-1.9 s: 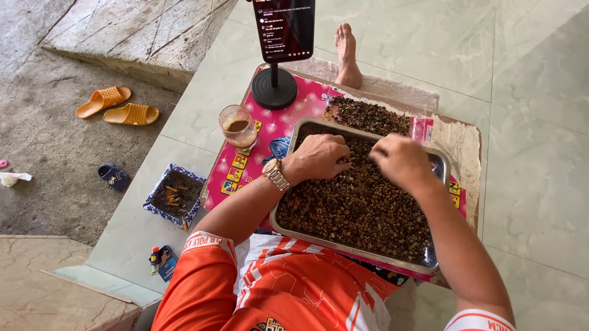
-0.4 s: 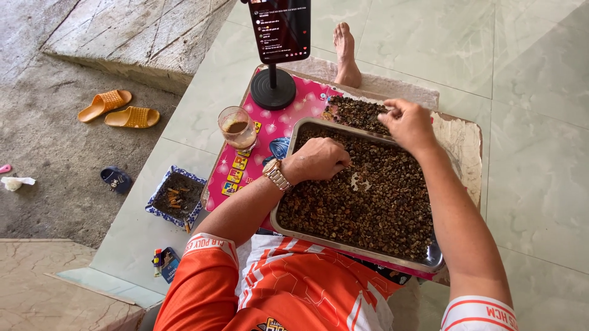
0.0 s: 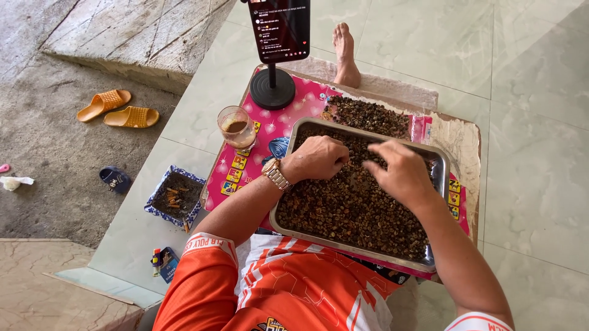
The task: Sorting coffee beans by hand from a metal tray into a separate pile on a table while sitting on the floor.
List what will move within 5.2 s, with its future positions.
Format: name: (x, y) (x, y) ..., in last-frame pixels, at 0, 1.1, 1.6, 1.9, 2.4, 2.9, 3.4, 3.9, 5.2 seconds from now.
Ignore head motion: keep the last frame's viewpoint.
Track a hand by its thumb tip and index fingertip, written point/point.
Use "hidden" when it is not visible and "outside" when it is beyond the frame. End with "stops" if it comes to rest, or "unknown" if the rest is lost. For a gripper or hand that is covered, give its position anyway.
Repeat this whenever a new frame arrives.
dark coffee bean: hidden hidden (357, 181) (359, 180) (360, 186) (383, 119) hidden hidden hidden
left hand: (340, 162)/(339, 162) (337, 198)/(333, 188) (350, 170)/(349, 170) (347, 163)/(345, 161) (373, 107)/(364, 112) (335, 188)/(340, 175) (347, 150)/(346, 144) (342, 173)/(359, 148) (334, 173)/(334, 172)
right hand: (367, 161)/(371, 146) (342, 231)/(343, 206) (361, 187)/(360, 183) (361, 186)/(362, 185) (363, 187)/(362, 187) (386, 119)/(387, 118) (360, 172)/(361, 161) (366, 176)/(366, 164) (365, 187)/(362, 183)

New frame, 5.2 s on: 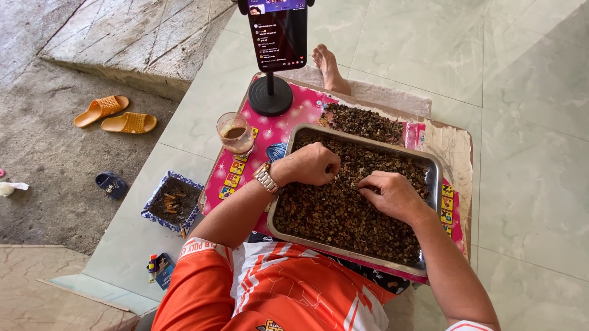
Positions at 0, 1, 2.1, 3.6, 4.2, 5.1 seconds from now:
left hand: (332, 177)/(332, 176) (330, 175)/(333, 173) (327, 181)/(327, 182) (340, 180)/(345, 168) (330, 186)/(332, 184) (334, 185)/(333, 184)
right hand: (362, 190)/(359, 187) (366, 182)/(363, 180) (366, 181)/(365, 178) (382, 148)/(380, 146) (358, 184)/(357, 169) (353, 192)/(355, 190)

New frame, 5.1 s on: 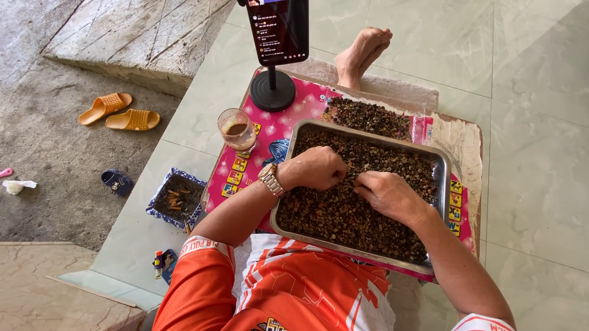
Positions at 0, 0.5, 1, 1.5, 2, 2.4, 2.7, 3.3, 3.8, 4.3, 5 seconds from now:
left hand: (337, 182)/(336, 180) (334, 183)/(328, 184) (336, 175)/(330, 176) (343, 132)/(345, 140) (375, 137)/(376, 101) (350, 167)/(341, 162) (333, 172)/(336, 162) (334, 170)/(335, 169) (336, 181)/(333, 171) (338, 184)/(333, 171) (331, 193)/(329, 187)
right hand: (357, 189)/(359, 187) (347, 212)/(352, 194) (355, 193)/(354, 190) (356, 190)/(353, 188) (359, 188)/(355, 183) (387, 133)/(385, 129) (384, 130)/(384, 121) (355, 198)/(356, 196) (345, 212)/(347, 194) (344, 215)/(348, 193) (349, 204)/(349, 189)

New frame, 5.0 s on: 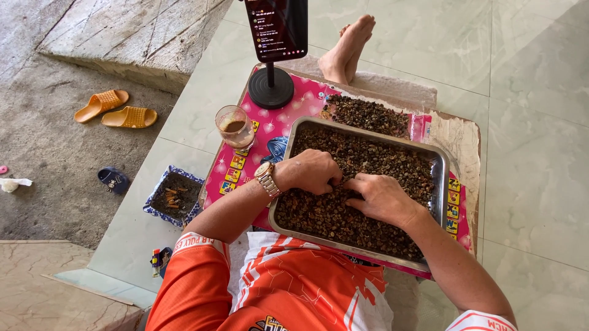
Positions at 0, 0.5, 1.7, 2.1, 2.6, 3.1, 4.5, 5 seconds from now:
left hand: (330, 192)/(328, 187) (334, 201)/(334, 186) (337, 181)/(337, 180) (340, 174)/(340, 171) (337, 170)/(336, 168) (330, 174)/(332, 173) (332, 178)/(334, 171) (334, 179)/(336, 171)
right hand: (348, 203)/(348, 188) (348, 196)/(349, 191) (348, 198)/(350, 192) (353, 189)/(352, 187) (361, 182)/(356, 181) (345, 203)/(346, 197) (346, 197)/(350, 180) (350, 187)/(350, 184)

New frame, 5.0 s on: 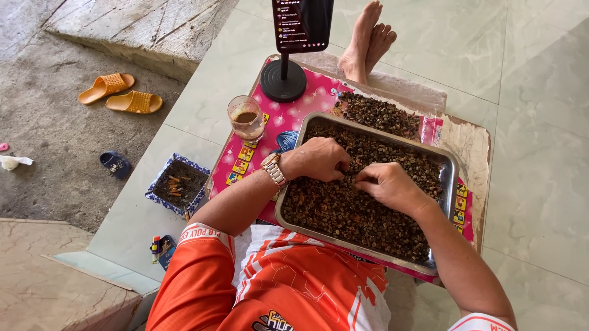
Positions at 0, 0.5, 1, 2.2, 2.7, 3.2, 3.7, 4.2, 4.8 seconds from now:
left hand: (341, 179)/(344, 170) (341, 178)/(344, 176) (363, 130)/(367, 128) (338, 185)/(343, 183) (345, 173)/(349, 173) (344, 180)/(345, 172) (340, 185)/(345, 176) (344, 182)/(351, 176) (342, 184)/(344, 185)
right hand: (357, 187)/(357, 185) (355, 196)/(356, 191) (358, 193)/(358, 192) (346, 204)/(351, 186) (359, 189)/(355, 190) (396, 107)/(410, 91) (340, 219)/(342, 190) (358, 191)/(351, 192) (354, 196)/(356, 179)

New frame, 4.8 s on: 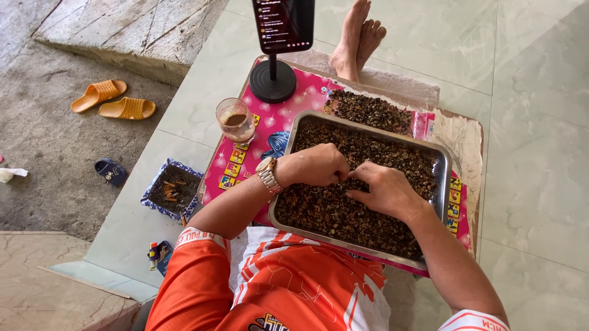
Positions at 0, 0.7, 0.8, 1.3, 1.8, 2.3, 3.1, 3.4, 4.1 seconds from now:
left hand: (337, 182)/(338, 183) (359, 96)/(361, 97) (351, 105)/(351, 106) (327, 188)/(332, 184) (341, 168)/(343, 163) (337, 171)/(340, 168) (329, 198)/(336, 184) (335, 170)/(338, 168) (337, 168)/(338, 167)
right hand: (349, 194)/(351, 177) (347, 194)/(347, 176) (346, 190)/(349, 172) (344, 199)/(345, 183) (353, 181)/(357, 178) (379, 120)/(380, 121) (333, 222)/(337, 196) (307, 226)/(296, 204) (345, 203)/(339, 201)

